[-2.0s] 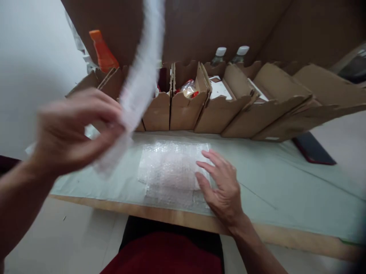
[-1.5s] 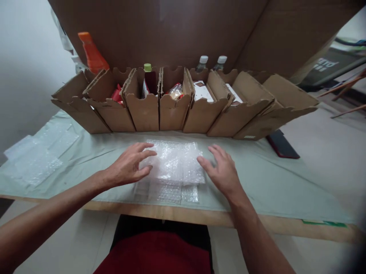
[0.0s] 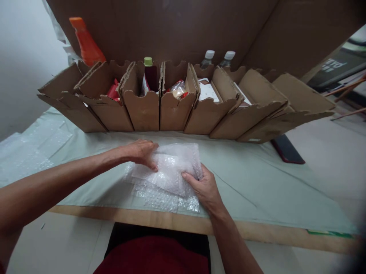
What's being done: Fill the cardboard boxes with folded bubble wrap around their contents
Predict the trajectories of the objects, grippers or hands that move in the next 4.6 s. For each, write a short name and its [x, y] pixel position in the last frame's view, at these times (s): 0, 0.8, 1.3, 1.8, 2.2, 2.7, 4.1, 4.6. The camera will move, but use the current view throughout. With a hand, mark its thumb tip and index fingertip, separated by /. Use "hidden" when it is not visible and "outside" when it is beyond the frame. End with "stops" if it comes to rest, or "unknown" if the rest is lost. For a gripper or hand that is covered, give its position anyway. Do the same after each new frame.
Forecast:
cardboard box with red and pink snack packets: [287, 109] [287, 109] [287, 109] [287, 109] [287, 109] [287, 109] [287, 109] [231, 160]
stack of bubble wrap sheets: [169, 175] [165, 174] [57, 148] [51, 141] [48, 137] [55, 137] stops
left hand: [156, 171]/[155, 152] [150, 178]/[152, 169] [33, 169]/[39, 164] unknown
right hand: [183, 172]/[185, 167] [179, 177]/[177, 166] [97, 174]/[86, 136] [141, 171]/[143, 160] [145, 171]/[144, 167] [162, 183]/[153, 179] [275, 152]/[243, 149] [297, 183]/[266, 170]

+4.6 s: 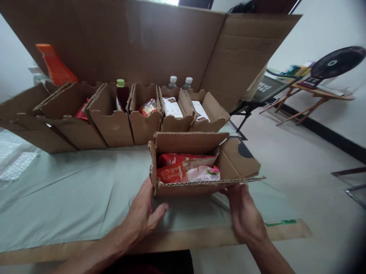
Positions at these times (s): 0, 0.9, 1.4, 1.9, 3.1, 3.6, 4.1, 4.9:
cardboard box with red and pink snack packets: [197, 166] [165, 153] [162, 158] [167, 138] stops
bubble wrap strip: hidden hidden hidden hidden outside [14, 193] [97, 206] [111, 207]
left hand: [162, 201]/[159, 174] [133, 180]/[130, 190] unknown
right hand: [240, 180]/[222, 172] [184, 183]/[182, 177] [185, 183]/[182, 179] [183, 179]/[190, 160] unknown

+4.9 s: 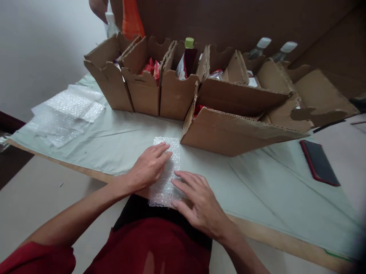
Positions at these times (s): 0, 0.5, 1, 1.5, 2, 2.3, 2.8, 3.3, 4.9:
left hand: [162, 163]/[172, 157] [169, 142]/[168, 129] [167, 154]/[166, 141] [146, 200]/[156, 195] [149, 186]/[155, 175] [150, 186]/[155, 179] [153, 191]/[159, 188] [157, 188]/[162, 181] [200, 134]/[213, 133]
right hand: [173, 200]/[167, 185] [169, 195]/[162, 180] [169, 194]/[162, 180] [174, 204]/[166, 199] [174, 188]/[173, 176] [173, 196]/[168, 188] [174, 192]/[167, 189] [177, 191]/[172, 188] unknown

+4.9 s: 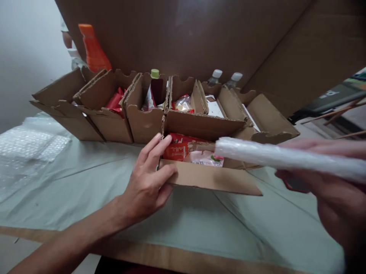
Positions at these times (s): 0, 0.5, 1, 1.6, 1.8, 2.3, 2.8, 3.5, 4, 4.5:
cardboard box with red and pink snack packets: [206, 152] [206, 150] [205, 148] [155, 194] [223, 167] hidden hidden [291, 236] [321, 245] [320, 189]
bubble wrap strip: hidden [176, 156] [160, 170] [127, 200] stops
left hand: [165, 170]/[176, 169] [164, 174]/[175, 170] [163, 172]/[149, 140] [116, 224]/[106, 210] [152, 208]/[139, 177] unknown

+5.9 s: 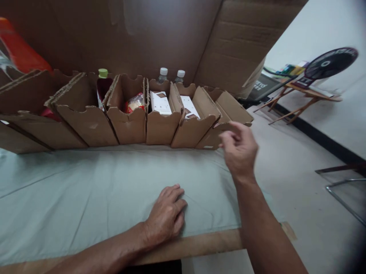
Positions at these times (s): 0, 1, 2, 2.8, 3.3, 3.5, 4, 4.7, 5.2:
cardboard box with white carton: [196, 116] [256, 243] [118, 146] [136, 143] [122, 144] stops
long bubble wrap strip: hidden hidden hidden hidden hidden outside outside outside [21, 232]
left hand: [176, 216]/[186, 208] [185, 206]/[185, 167] [100, 172]/[99, 157] [102, 171]/[99, 154] [18, 177]/[15, 160] outside outside outside/[65, 251] [43, 179]/[49, 170]

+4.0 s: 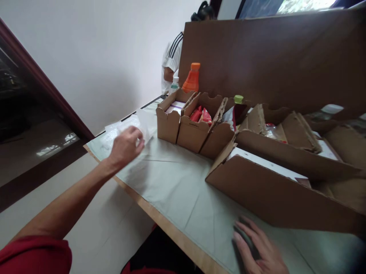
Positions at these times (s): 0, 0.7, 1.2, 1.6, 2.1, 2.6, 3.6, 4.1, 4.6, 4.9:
cardboard box with white carton: [289, 186] [289, 186] [289, 186] [271, 181] [285, 180] stops
long bubble wrap strip: [139, 129] outside [202, 213] [207, 221] [207, 221] [207, 221] [187, 193] [192, 198] [193, 201] [193, 198]
left hand: [142, 141]/[142, 143] [198, 244]/[208, 247] [189, 171]/[184, 164] [214, 180]/[209, 158] [196, 174]/[196, 160] [152, 223]/[172, 220] [168, 214]/[172, 198] [172, 217]/[176, 215] [171, 218]/[175, 213] [175, 213]/[178, 204]
right hand: [237, 233]/[233, 224] outside/[222, 268] outside/[210, 239] [295, 230]/[304, 219] [312, 253]/[317, 244] outside/[198, 257] [186, 234]/[182, 226] [193, 229]/[191, 224] [191, 229]/[186, 220] [189, 226]/[185, 217]

